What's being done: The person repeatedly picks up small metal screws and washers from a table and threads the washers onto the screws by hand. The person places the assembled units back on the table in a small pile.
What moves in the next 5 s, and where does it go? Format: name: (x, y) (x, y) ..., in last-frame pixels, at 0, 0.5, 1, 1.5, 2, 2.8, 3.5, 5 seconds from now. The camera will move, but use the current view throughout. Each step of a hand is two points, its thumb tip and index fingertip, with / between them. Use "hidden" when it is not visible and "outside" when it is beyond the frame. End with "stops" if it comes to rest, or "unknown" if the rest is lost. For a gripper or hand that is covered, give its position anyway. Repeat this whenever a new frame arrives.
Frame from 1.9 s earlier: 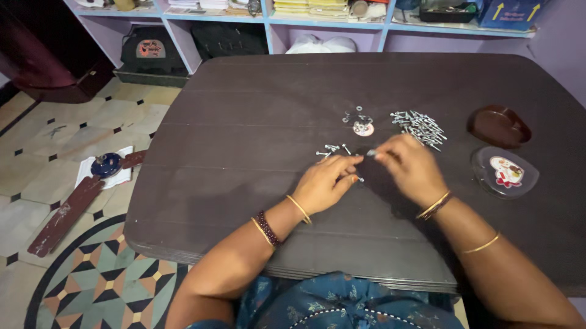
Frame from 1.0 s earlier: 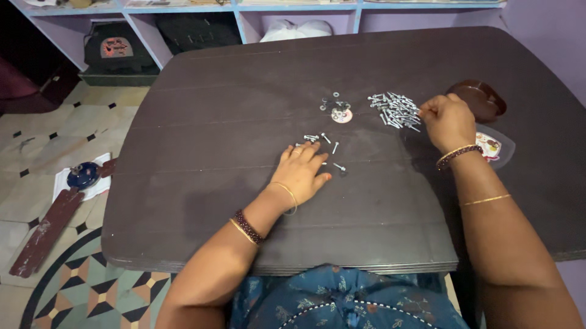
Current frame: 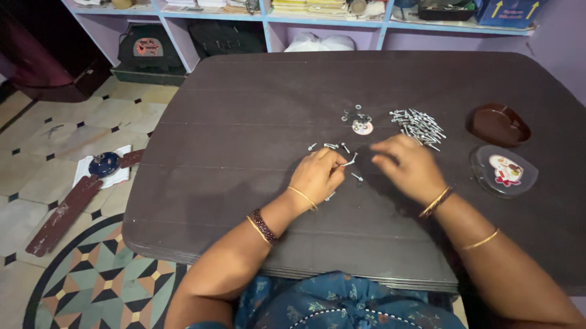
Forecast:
small silver screw: (348, 164) (349, 174) (350, 174) (352, 165) (390, 135) (454, 107) hidden hidden
small silver screw: hidden hidden hidden hidden hidden hidden (342, 155) (350, 173)
left hand: (342, 169)/(341, 164) (347, 165)/(340, 173) (350, 176)/(350, 170) (351, 170)/(345, 133) (293, 139)/(302, 130) (327, 164)/(331, 160) (335, 159)/(339, 146) (346, 173)/(348, 169)
right hand: (377, 160)/(376, 149) (356, 179)/(358, 175) (361, 170)/(359, 173) (361, 169)/(359, 162) (401, 139)/(396, 139) (465, 113)/(462, 114) (432, 124)/(431, 119) (359, 177)/(361, 174)

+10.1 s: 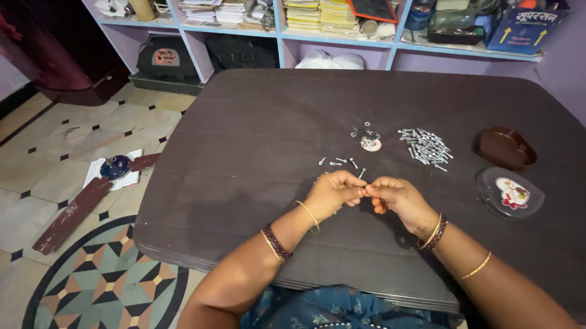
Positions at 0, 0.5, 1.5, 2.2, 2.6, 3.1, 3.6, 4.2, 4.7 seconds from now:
right hand: (369, 185)/(368, 194) (365, 194)/(367, 191) (367, 193)/(367, 188) (369, 189)/(369, 187) (367, 192)/(366, 185) (365, 187)/(362, 192) (366, 191)/(364, 195) (365, 192)/(364, 197) (361, 196)/(367, 192)

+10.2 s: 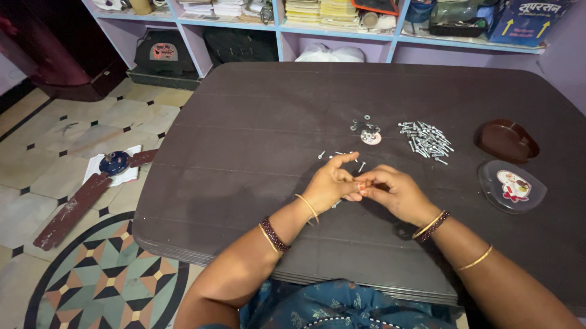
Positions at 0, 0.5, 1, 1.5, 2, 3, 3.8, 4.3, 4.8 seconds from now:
small silver screw: (361, 184) (368, 177) (384, 165) (413, 141) (484, 119) hidden hidden hidden hidden
left hand: (358, 184)/(356, 157) (360, 183)/(361, 163) (360, 181)/(360, 171) (356, 178)/(358, 171) (356, 190)/(359, 178) (320, 161)/(318, 147) (315, 177)/(314, 175) (311, 174)/(313, 169) (333, 168)/(334, 165)
right hand: (364, 191)/(358, 181) (368, 182)/(363, 171) (385, 164)/(388, 158) (419, 142)/(418, 127) (482, 127)/(489, 112) (435, 141)/(431, 136) (379, 180)/(378, 173) (381, 180)/(377, 174) (376, 186)/(373, 179)

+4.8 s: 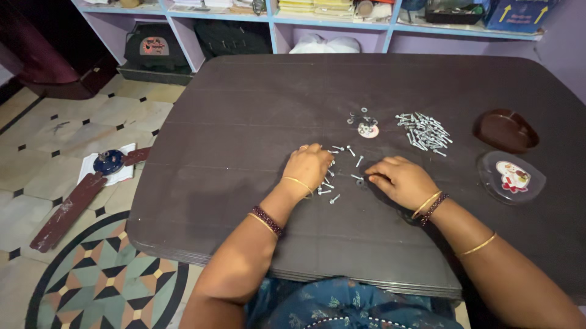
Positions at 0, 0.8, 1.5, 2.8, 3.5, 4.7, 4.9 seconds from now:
small silver screw: hidden (354, 171) (363, 168) (360, 171) (364, 178) (359, 172) (362, 176)
left hand: (329, 161)/(330, 158) (344, 162)/(351, 160) (354, 168)/(358, 164) (352, 170)/(355, 165) (356, 175)/(360, 171) (351, 169)/(353, 167) (354, 175)/(357, 171)
right hand: (372, 180)/(369, 173) (359, 182)/(362, 170) (369, 174)/(374, 170) (370, 177)/(371, 176) (370, 174)/(367, 184) (365, 182)/(364, 169) (368, 186)/(369, 178)

